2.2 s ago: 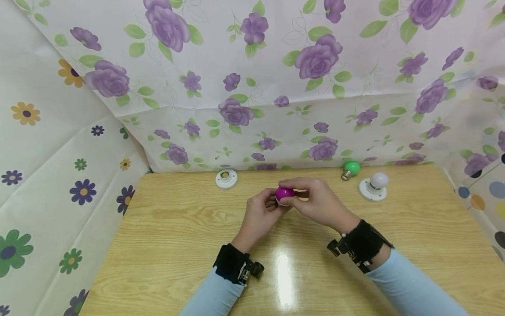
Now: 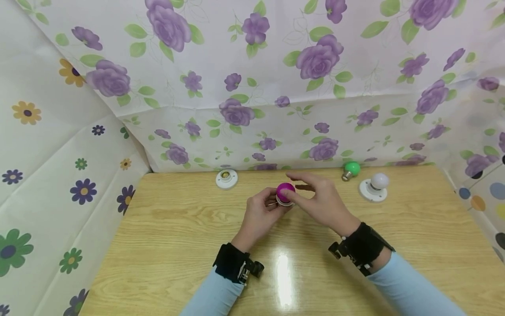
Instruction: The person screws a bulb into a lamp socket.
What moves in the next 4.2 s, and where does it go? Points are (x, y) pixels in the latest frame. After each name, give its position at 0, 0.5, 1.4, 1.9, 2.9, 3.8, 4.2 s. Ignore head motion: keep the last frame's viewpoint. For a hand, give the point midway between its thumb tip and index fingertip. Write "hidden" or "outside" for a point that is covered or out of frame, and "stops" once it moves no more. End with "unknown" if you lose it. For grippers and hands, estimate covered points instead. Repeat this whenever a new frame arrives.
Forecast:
right hand: (282, 185) (281, 192) (281, 190) (280, 194) (281, 186) (280, 195) (280, 193)

